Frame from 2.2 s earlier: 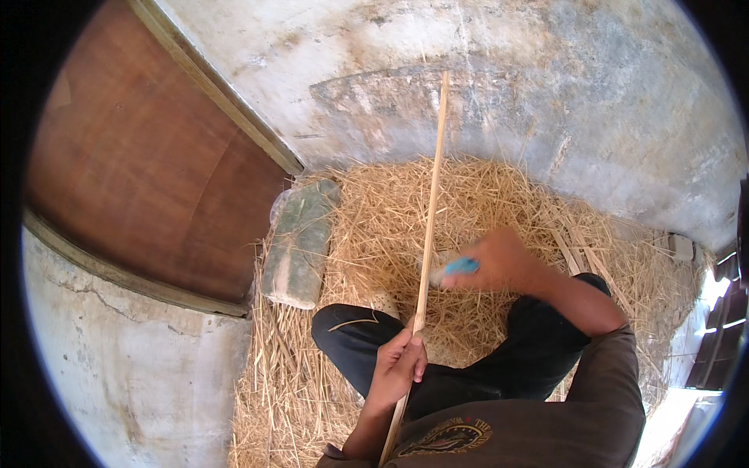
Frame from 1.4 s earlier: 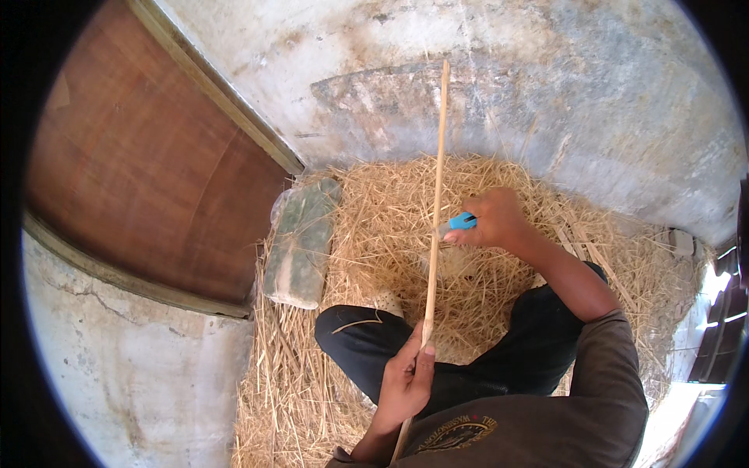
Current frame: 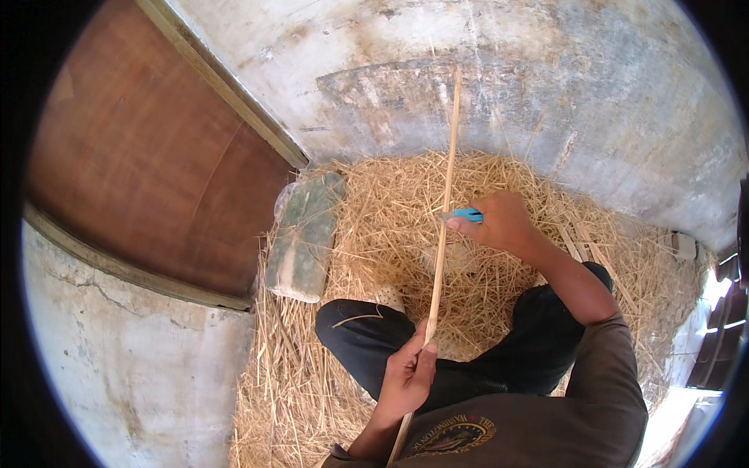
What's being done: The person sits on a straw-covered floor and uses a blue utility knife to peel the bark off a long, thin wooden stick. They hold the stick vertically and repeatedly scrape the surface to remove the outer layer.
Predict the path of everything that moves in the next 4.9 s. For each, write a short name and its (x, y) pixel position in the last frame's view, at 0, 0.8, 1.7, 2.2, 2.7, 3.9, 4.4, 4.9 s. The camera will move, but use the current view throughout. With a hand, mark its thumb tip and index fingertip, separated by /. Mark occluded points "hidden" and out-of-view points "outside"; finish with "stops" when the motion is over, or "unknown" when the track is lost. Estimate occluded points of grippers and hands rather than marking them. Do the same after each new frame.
long thin wooden stick: (440, 263) (428, 264) (471, 280) (440, 267) (432, 258) (465, 275) (440, 293) (469, 277)
blue utility knife: (467, 215) (450, 246) (521, 140) (517, 183) (445, 283) (511, 145) (569, 153) (530, 149)
left hand: (434, 345)/(429, 316) (428, 344)/(434, 318) (447, 380)/(459, 358) (431, 360)/(435, 333) (427, 357)/(420, 327) (439, 391)/(435, 359) (415, 400)/(417, 378) (432, 383)/(437, 359)
right hand: (444, 245)/(474, 238) (438, 267)/(472, 247) (509, 137)/(535, 149) (502, 184)/(525, 198) (436, 281)/(468, 265) (494, 140)/(519, 154) (557, 146)/(570, 166) (511, 141)/(515, 157)

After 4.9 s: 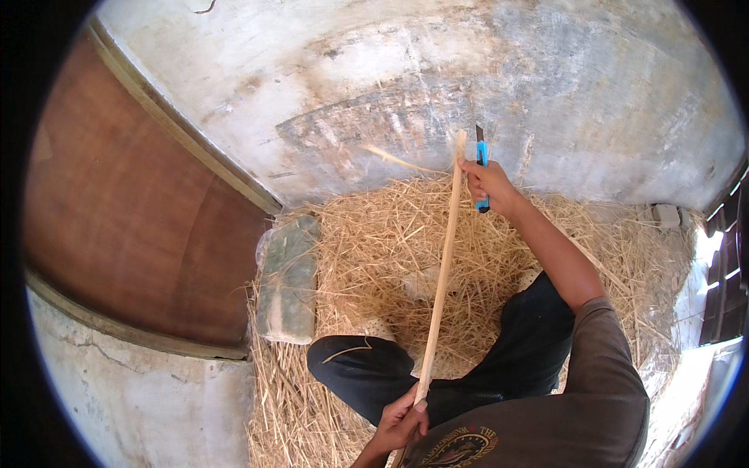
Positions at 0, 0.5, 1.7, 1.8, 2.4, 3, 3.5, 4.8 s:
long thin wooden stick: (440, 298) (420, 300) (382, 325) (384, 324) (422, 293) (396, 279) (419, 288) (406, 291)
blue utility knife: (482, 164) (451, 190) (447, 204) (445, 210) (438, 221) (424, 266) (439, 207) (497, 178)
left hand: (423, 404)/(425, 380) (418, 334)/(417, 311) (385, 373)/(392, 355) (385, 374)/(392, 355) (414, 347)/(428, 332) (399, 350)/(406, 330) (415, 378)/(423, 358) (406, 382)/(416, 364)
right hand: (462, 160)/(469, 174) (427, 191)/(435, 204) (434, 207)/(464, 214) (428, 217)/(459, 221) (412, 223)/(421, 238) (411, 282)/(443, 270) (420, 219)/(453, 216) (475, 181)/(506, 196)

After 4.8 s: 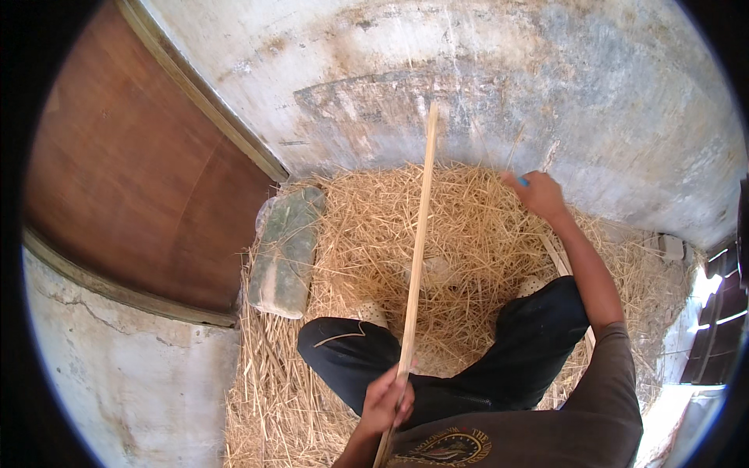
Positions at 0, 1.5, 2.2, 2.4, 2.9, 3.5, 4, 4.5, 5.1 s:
long thin wooden stick: (414, 283) (436, 285) (469, 302) (463, 299) (437, 273) (421, 267) (416, 274) (446, 291) (524, 326)
blue utility knife: (522, 181) (458, 236) (529, 152) (510, 172) (490, 173) (443, 273) (436, 257) (478, 187) (463, 222)
left hand: (401, 379)/(413, 360) (427, 371)/(433, 349) (432, 403)/(447, 384) (426, 390)/(445, 378) (424, 338)/(436, 329) (424, 343)/(425, 320) (422, 349)/(419, 326) (439, 375)/(441, 351) (448, 433)/(455, 412)
right hand: (500, 180)/(527, 201) (439, 248)/(469, 240) (517, 145)/(533, 173) (498, 160)/(499, 184) (473, 172)/(485, 187) (430, 298)/(465, 278) (423, 285)/(459, 262) (461, 195)/(490, 196) (560, 138)/(569, 159)

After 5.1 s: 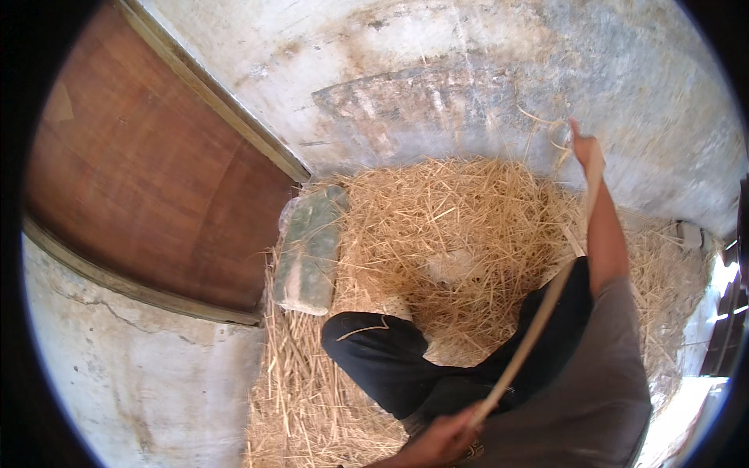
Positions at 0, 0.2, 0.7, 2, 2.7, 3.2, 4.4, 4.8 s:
long thin wooden stick: (544, 310) (442, 280) (437, 273) (450, 263) (406, 264) (422, 273) (451, 281) (468, 288)
blue utility knife: (480, 209) (475, 221) (460, 255) (483, 132) (534, 182) (454, 238) (478, 174) (509, 152)
left hand: (471, 421)/(479, 399) (438, 378)/(446, 358) (431, 345)/(449, 342) (447, 377)/(453, 364) (409, 359)/(425, 352) (422, 359)/(436, 351) (446, 383)/(451, 375) (454, 389)/(459, 381)
right hand: (570, 125)/(580, 147) (552, 140)/(567, 162) (446, 266)/(478, 255) (461, 141)/(494, 147) (516, 180)/(535, 190) (436, 257)/(474, 244) (462, 180)/(496, 184) (497, 158)/(522, 161)

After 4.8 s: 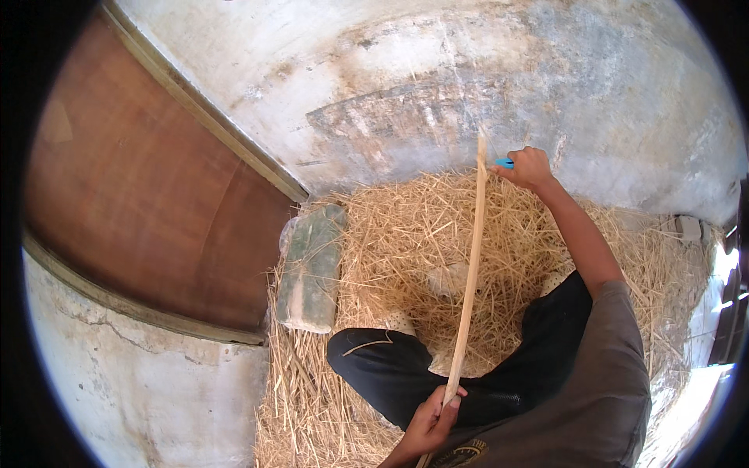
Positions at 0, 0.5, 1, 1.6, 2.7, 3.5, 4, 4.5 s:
long thin wooden stick: (468, 302) (413, 308) (451, 303) (422, 296) (444, 285) (476, 288) (458, 304) (422, 310)
blue utility knife: (503, 164) (565, 168) (475, 194) hidden (466, 256) (512, 150) (562, 152) (446, 291)
left hand: (458, 400)/(464, 393) (415, 410)/(423, 404) (445, 411)/(452, 402) (425, 391)/(435, 389) (436, 354)/(449, 366) (453, 398)/(461, 409) (438, 408)/(447, 418) (417, 377)/(431, 386)
right hand: (491, 171)/(517, 171) (546, 155)/(563, 170) (467, 203)/(486, 199) (533, 151)/(547, 168) (453, 270)/(477, 258) (497, 151)/(522, 159) (548, 147)/(570, 166) (437, 309)/(465, 291)

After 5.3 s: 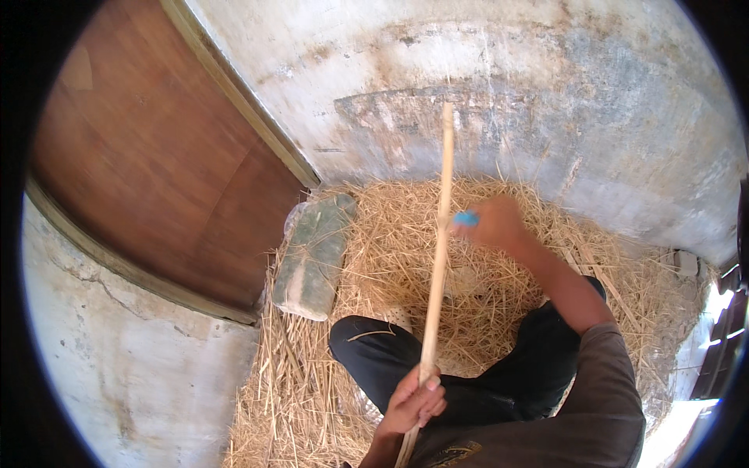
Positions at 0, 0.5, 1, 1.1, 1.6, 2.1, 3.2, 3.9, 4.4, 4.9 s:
long thin wooden stick: (437, 284) (474, 286) (467, 289) (463, 281) (449, 281) (455, 289) (459, 299) (444, 281) (467, 289) (486, 299)
blue utility knife: (465, 219) (515, 152) (552, 174) (516, 204) (467, 275) (484, 216) hidden (461, 282) (492, 200) (529, 157)
left hand: (431, 373)/(436, 381) (454, 400)/(457, 403) (451, 384)/(455, 393) (445, 370)/(453, 381) (444, 366)/(448, 377) (453, 376)/(451, 378) (444, 384)/(452, 390) (460, 382)/(435, 341) (473, 394)/(446, 350) (473, 406)/(456, 365)
right hand: (447, 243)/(478, 230) (499, 153)/(518, 158) (534, 168)/(551, 187) (498, 210)/(518, 215) (455, 282)/(487, 267) (470, 225)/(497, 220) (543, 162)/(558, 185) (450, 280)/(482, 264) (472, 215)/(495, 217) (515, 160)/(535, 169)

